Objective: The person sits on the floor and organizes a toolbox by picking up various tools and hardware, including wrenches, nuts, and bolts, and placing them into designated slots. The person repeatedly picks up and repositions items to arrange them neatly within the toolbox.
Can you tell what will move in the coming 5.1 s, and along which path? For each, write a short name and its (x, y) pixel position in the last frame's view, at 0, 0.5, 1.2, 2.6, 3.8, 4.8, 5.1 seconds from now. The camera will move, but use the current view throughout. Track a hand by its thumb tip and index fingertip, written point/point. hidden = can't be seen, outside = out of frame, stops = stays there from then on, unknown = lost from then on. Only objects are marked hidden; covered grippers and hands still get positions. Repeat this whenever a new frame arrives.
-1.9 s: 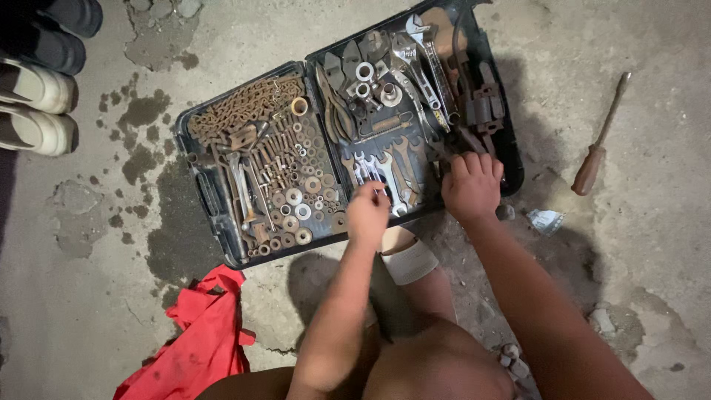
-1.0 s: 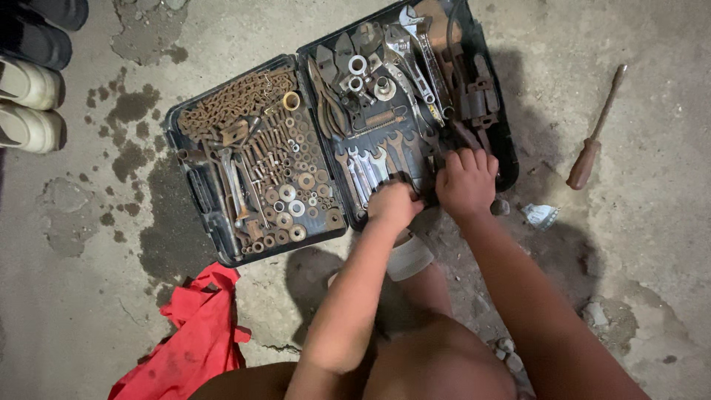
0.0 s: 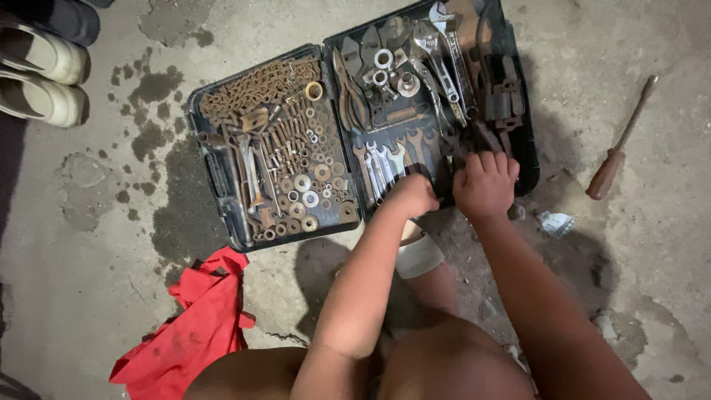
small brass bolt: hidden (317, 198) (303, 208) (330, 213) stops
left hand: (436, 208)/(431, 202) (321, 203)/(311, 200) (301, 214)/(300, 207) (326, 220)/(321, 213) (315, 223)/(318, 215) (317, 218)/(314, 211) (326, 221)/(325, 211)

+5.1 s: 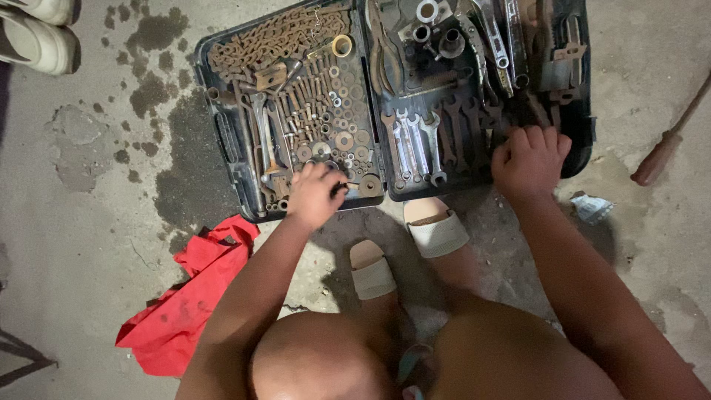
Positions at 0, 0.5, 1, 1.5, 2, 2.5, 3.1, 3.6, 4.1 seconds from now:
left hand: (342, 193)/(342, 182) (340, 196)/(339, 185) (337, 193)/(333, 180) (317, 189)/(320, 182) (342, 178)/(341, 167) (418, 114)/(430, 92) (441, 87)/(439, 81) (405, 71)/(413, 62) (405, 97)/(407, 80)

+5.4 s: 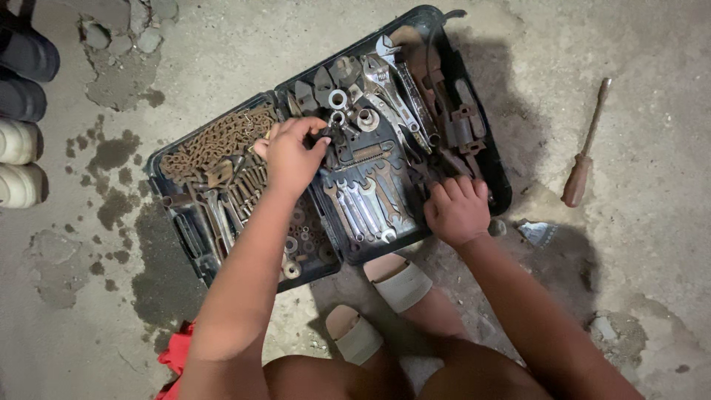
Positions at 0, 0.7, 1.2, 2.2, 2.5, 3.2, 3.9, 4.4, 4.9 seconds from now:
rusty long-nose pliers: (302, 120) (302, 120) (302, 120) (302, 120) (302, 120) (308, 129) (309, 128) (309, 126) (288, 234)
left hand: (325, 144)/(321, 130) (311, 127)/(305, 121) (285, 130)/(285, 131) (330, 142)/(328, 129) (331, 146)/(325, 123) (354, 168)/(342, 161) (350, 161)/(340, 155) (348, 154)/(336, 149) (345, 171)/(350, 148)

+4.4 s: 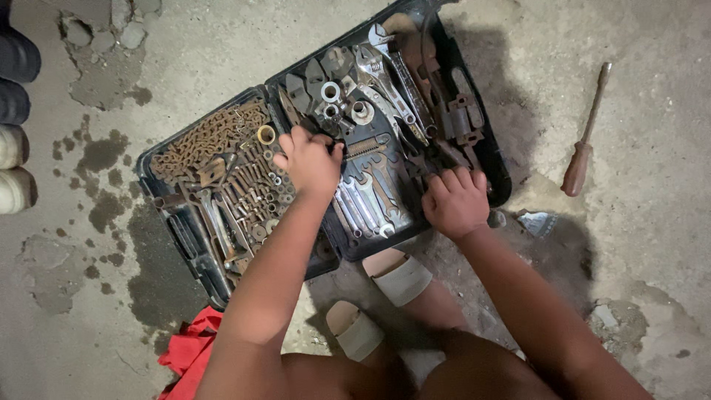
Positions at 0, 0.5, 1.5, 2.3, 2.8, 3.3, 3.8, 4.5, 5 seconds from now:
wooden-handled screwdriver: (587, 136) (587, 136) (587, 136) (587, 136) (587, 136) (587, 136) (608, 130) (339, 243) (220, 259)
bunch of rusty hinge and metal strips: (460, 116) (460, 116) (424, 131) (347, 213) (460, 140) (482, 107) (485, 138) stops
rusty long-nose pliers: (298, 122) (316, 143) stops
left hand: (341, 149)/(330, 144) (339, 167)/(344, 143) (273, 322)/(279, 279) (334, 264)/(329, 253) (289, 247)/(286, 236) (285, 247)/(282, 234) (287, 250)/(284, 235) (339, 232)/(345, 225) (233, 260)/(235, 251)
right hand: (430, 190)/(431, 180) (431, 192)/(433, 182) (425, 163)/(435, 133) (361, 254)/(377, 223) (459, 182)/(481, 155) (473, 139)/(496, 109) (592, 154)/(615, 156) (353, 275)/(356, 261) (363, 262)/(366, 247)

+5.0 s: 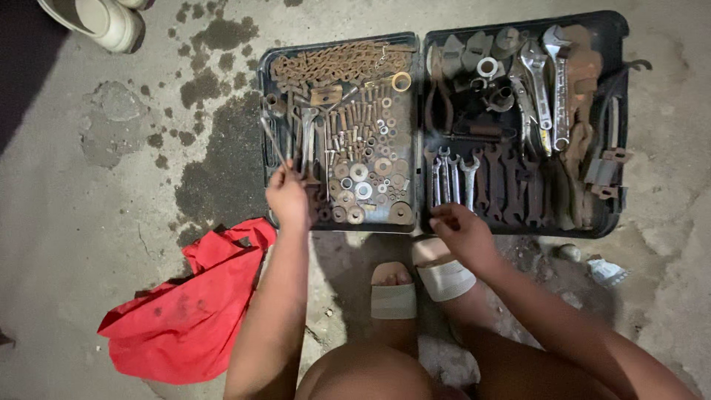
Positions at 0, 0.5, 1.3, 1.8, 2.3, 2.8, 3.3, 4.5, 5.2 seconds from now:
wooden-handled screwdriver: (281, 159) (387, 177) (388, 171) (390, 170) (394, 169) (395, 149) (415, 148) (406, 158) (410, 151)
flat silver wrench: (309, 140) (309, 140) (309, 140) (309, 140) (314, 137) (337, 135) (419, 207) (420, 207) (420, 184)
left hand: (295, 165)/(298, 158) (377, 184)/(377, 174) (307, 167)/(302, 165) (321, 168)/(309, 172) (310, 160)/(304, 161) (332, 170)/(335, 168) (331, 169)/(335, 166) (312, 132)/(305, 130) (313, 80)/(316, 74)
right hand: (432, 221)/(436, 210) (394, 224)/(399, 228) (399, 219)/(405, 224) (401, 215)/(406, 224) (403, 216)/(408, 224) (402, 200)/(393, 202) (419, 197)/(410, 198) (414, 207)/(410, 206) (417, 210)/(415, 216)

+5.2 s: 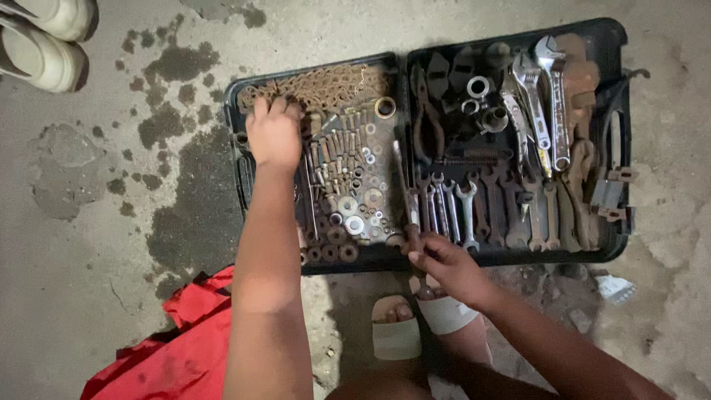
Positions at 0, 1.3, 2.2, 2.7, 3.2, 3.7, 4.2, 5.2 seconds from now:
wooden-handled screwdriver: (407, 206) (380, 222) stops
flat silver wrench: (418, 228) (404, 229) stops
rusty tubular socket: (241, 139) (241, 139) (253, 148) (252, 140) (257, 145) (263, 162) stops
left hand: (290, 119)/(292, 111) (290, 210)/(281, 216) (252, 156)/(243, 140) (248, 150)/(249, 133) (257, 159)/(242, 136) (306, 214)/(294, 211) (306, 211)/(296, 209) (313, 209)/(305, 210)
right hand: (417, 257)/(415, 261) (401, 271)/(407, 257) (401, 269)/(406, 257) (404, 266)/(410, 255) stops

